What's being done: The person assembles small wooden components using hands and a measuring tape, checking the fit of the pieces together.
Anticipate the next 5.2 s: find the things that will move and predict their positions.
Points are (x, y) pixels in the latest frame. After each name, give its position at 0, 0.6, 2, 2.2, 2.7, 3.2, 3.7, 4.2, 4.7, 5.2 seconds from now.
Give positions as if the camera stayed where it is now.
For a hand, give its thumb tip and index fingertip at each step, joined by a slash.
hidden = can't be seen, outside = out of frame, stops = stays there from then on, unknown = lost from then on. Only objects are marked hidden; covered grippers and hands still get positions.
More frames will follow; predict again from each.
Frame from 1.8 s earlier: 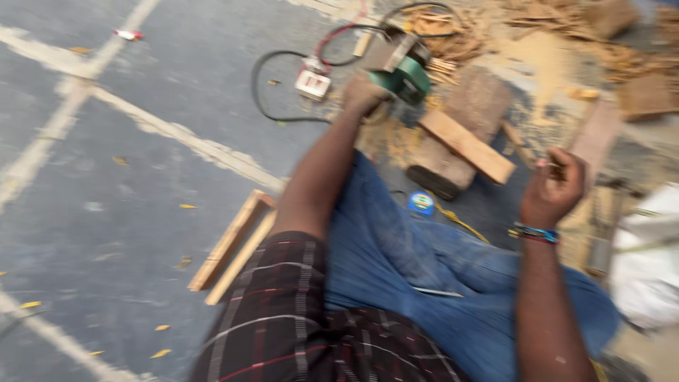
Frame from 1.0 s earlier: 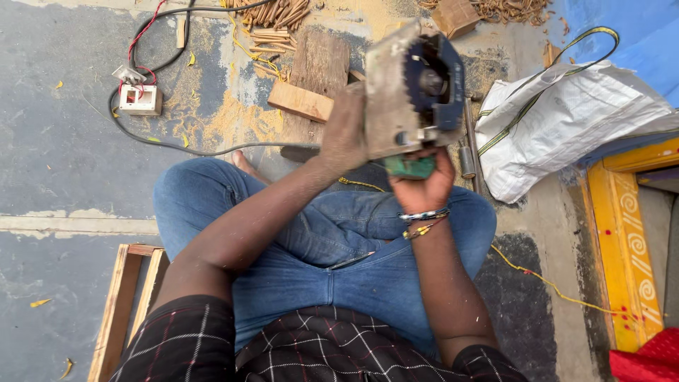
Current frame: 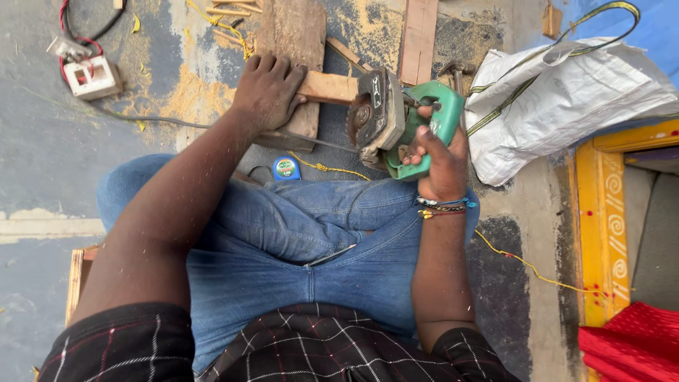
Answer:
green circular saw: (401, 125) (396, 118) (389, 115) (388, 115) (387, 115) (388, 114) stops
short light wooden plank: (316, 86) (311, 91) (300, 94) stops
left hand: (307, 98)/(300, 63) (297, 94)/(304, 78) (311, 116)/(308, 76) (311, 117)/(308, 79) (313, 116)/(309, 77) stops
right hand: (423, 128)/(425, 112) (419, 104)/(416, 102) (418, 82)/(407, 95) (417, 81)/(407, 95) (417, 79)/(409, 94) (416, 80)/(409, 94) (417, 78)/(412, 94) stops

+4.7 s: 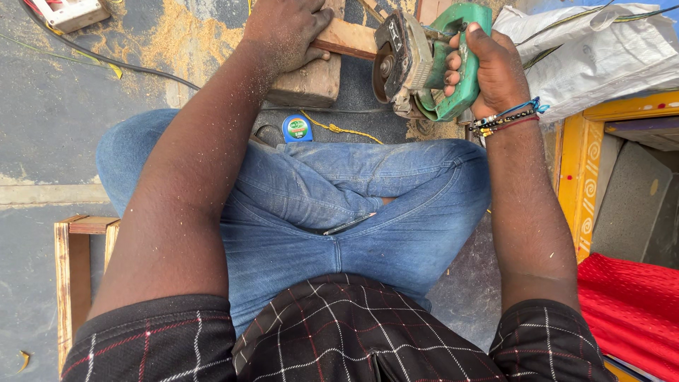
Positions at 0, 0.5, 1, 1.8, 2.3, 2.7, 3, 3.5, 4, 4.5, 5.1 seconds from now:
green circular saw: (428, 64) (427, 63) (426, 60) (426, 58) (425, 55) (423, 55) (421, 52) (419, 48) (418, 49) (416, 47) (409, 41)
right hand: (474, 25)/(457, 43) (473, 24)/(456, 42) (472, 21)/(457, 39) (469, 17)/(456, 36) (470, 15)/(456, 33) (464, 15)/(453, 33) (463, 12)/(451, 30) (459, 9)/(448, 26) (458, 9)/(448, 27) (454, 9)/(445, 22) outside/(437, 12)

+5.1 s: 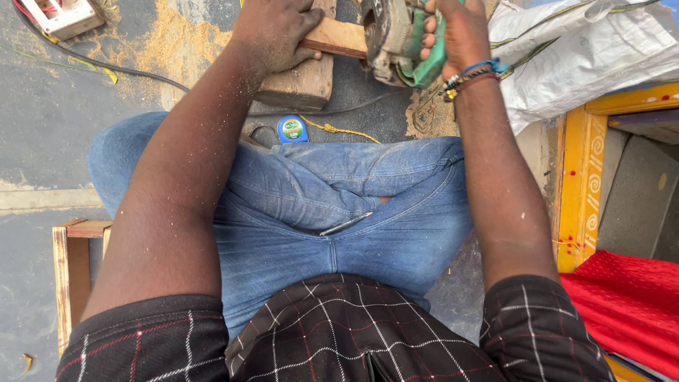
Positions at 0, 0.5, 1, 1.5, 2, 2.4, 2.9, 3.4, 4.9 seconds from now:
green circular saw: (407, 37) (454, 54) (479, 77) (485, 87) (471, 83) (386, 51) (399, 66) (341, 81) (306, 128)
short light wooden plank: (323, 35) outside outside outside stops
small square wood piece: hidden (367, 53) (367, 53) (385, 57) (408, 76) (320, 42) (358, 12) (359, 43) (359, 52)
left hand: (318, 60)/(316, 8) (281, 12)/outside unknown
right hand: outside/(435, 7) (497, 51)/(487, 47) (522, 120)/(512, 129) (519, 122)/(508, 134) (507, 127)/(496, 141) (433, 99)/(429, 99) (415, 69)/(395, 51) (353, 104)/(337, 106) (323, 125)/(299, 125)

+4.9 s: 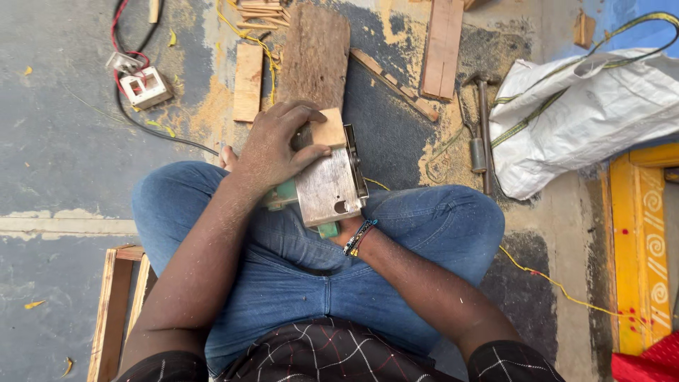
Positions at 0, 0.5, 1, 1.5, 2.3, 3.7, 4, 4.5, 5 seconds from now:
small square wood piece: (328, 128) (316, 125) (313, 115) (309, 113) (309, 115) (314, 119) stops
left hand: (328, 153)/(318, 120) (315, 146)/(310, 115) (317, 135)/(311, 110) (316, 133)/(310, 107) (318, 136)/(311, 109) (320, 141)/(314, 113) stops

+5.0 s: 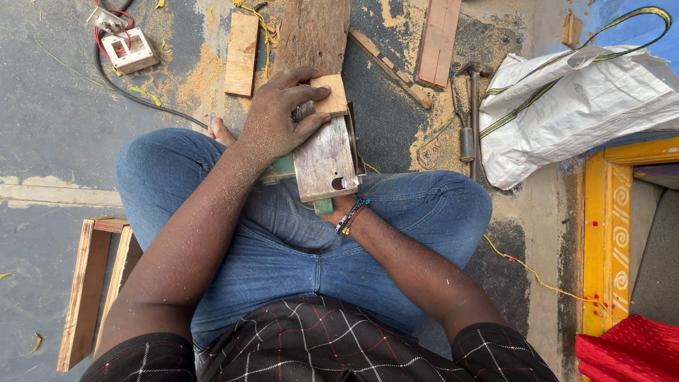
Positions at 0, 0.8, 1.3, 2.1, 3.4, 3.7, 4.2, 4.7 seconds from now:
small square wood piece: (329, 94) (329, 97) (330, 99) (331, 102) (332, 107) stops
left hand: (327, 120)/(323, 90) (327, 124)/(324, 93) (328, 125)/(324, 95) (330, 129)/(326, 99) (329, 132)/(326, 101) stops

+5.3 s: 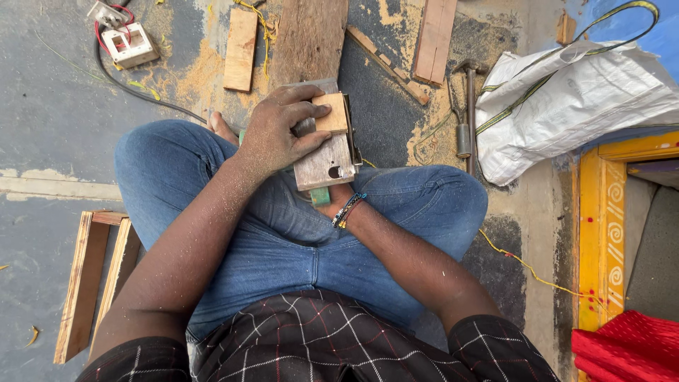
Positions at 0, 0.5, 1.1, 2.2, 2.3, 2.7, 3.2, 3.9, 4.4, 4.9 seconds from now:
green circular saw: (318, 149) (319, 148) (319, 149) (311, 133) (312, 131) (312, 123) (310, 122) (392, 86) (388, 104) (392, 101)
small square wood piece: (331, 114) (330, 113) (331, 113) (256, 53) (257, 50) (271, 51) (263, 48) (268, 68) (304, 96) (306, 92)
left hand: (327, 139)/(324, 108) (327, 139)/(323, 107) (327, 140)/(324, 108) (242, 57)/(248, 27) (247, 54)/(251, 29) (264, 56)/(259, 23) (274, 74)/(250, 25) (284, 82)/(250, 37) (301, 106)/(297, 70) (310, 146)/(305, 133)
right hand: (323, 154)/(308, 157) (322, 154)/(307, 158) (321, 154)/(307, 157) (322, 144)/(309, 147) (322, 147)/(313, 155) (321, 146)/(316, 157) (324, 143)/(315, 153) (395, 121)/(393, 122) (388, 118)/(389, 119) (415, 114)/(406, 112)

